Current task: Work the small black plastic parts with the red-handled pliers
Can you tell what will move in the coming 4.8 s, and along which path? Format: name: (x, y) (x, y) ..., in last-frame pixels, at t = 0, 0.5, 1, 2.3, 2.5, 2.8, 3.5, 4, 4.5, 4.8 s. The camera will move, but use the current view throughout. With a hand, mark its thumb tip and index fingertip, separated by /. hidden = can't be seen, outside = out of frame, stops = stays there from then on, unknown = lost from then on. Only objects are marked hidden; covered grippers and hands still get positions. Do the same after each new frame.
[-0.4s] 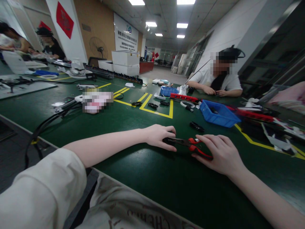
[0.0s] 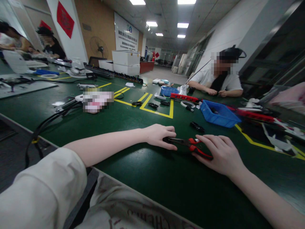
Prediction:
red-handled needle-nose pliers: (190, 144) (190, 145) (191, 144) (190, 143) (191, 142) (194, 139) (196, 132) (190, 138) (193, 138) (196, 138)
left hand: (176, 150)/(170, 141) (176, 150)/(170, 141) (177, 148)/(168, 141) (177, 147)/(169, 141) (177, 147)/(169, 141) (176, 148)/(171, 141) (174, 144)/(167, 135) (172, 148)/(170, 135) (170, 147)/(174, 131) (169, 146)/(168, 139)
right hand: (195, 150)/(197, 136) (195, 151)/(196, 139) (195, 150)/(197, 137) (195, 149)/(198, 135) (196, 149)/(200, 132) (198, 146)/(204, 128) (201, 140)/(201, 130) (186, 140)/(188, 136) (194, 136)/(192, 139) (199, 135)/(193, 137)

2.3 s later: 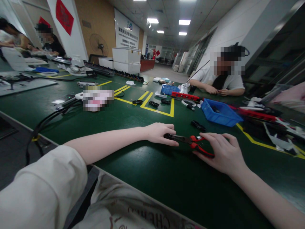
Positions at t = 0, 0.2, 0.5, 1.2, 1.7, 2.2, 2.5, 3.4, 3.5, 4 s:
red-handled needle-nose pliers: (192, 141) (193, 141) (196, 138) (198, 131) (192, 136) (195, 137) (197, 137) (190, 142) stops
small black plastic part: (169, 136) (169, 136) (169, 137) (166, 136) (166, 138) (166, 138) (165, 138) (166, 141) stops
left hand: (178, 145)/(170, 140) (178, 146)/(170, 140) (177, 147)/(171, 140) (175, 143)/(168, 133) (173, 146)/(170, 133) (171, 146)/(175, 129) (170, 145)/(169, 137) (168, 147)/(174, 137) (166, 147)/(171, 136) (166, 148)/(163, 140)
right hand: (196, 148)/(199, 133) (198, 148)/(202, 131) (199, 145)/(206, 126) (202, 139)/(203, 129) (187, 139)/(189, 134) (195, 134)/(194, 137) (201, 134)/(194, 136) (193, 138)/(189, 141) stops

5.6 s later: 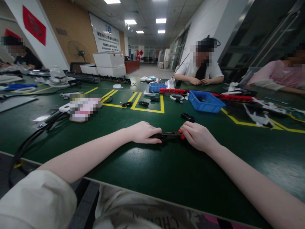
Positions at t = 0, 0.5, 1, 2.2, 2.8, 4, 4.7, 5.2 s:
right hand: (181, 129)/(181, 133) (183, 127)/(182, 130) (181, 129)/(180, 132) (183, 128)/(181, 131) (181, 131)/(180, 133) (178, 135)/(182, 131) (177, 136)/(182, 131) (175, 137)/(181, 135)

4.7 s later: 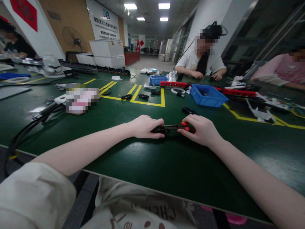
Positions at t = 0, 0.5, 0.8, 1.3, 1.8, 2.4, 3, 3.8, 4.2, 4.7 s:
left hand: (163, 136)/(161, 126) (163, 134)/(161, 126) (163, 133)/(161, 127) (163, 136)/(164, 127) (163, 134)/(172, 122) (163, 136)/(172, 122) (163, 134)/(172, 123) (163, 136)/(172, 126) stops

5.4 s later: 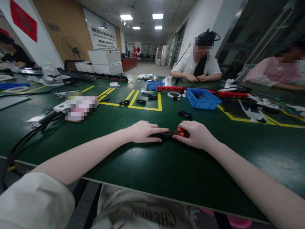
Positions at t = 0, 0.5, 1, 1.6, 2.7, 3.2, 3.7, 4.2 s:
left hand: (160, 140)/(168, 129) (160, 139)/(168, 127) (160, 140)/(168, 127) (160, 140)/(167, 128) (159, 143)/(159, 136) (160, 141)/(164, 134) (153, 134)/(164, 134) (161, 138)/(165, 136)

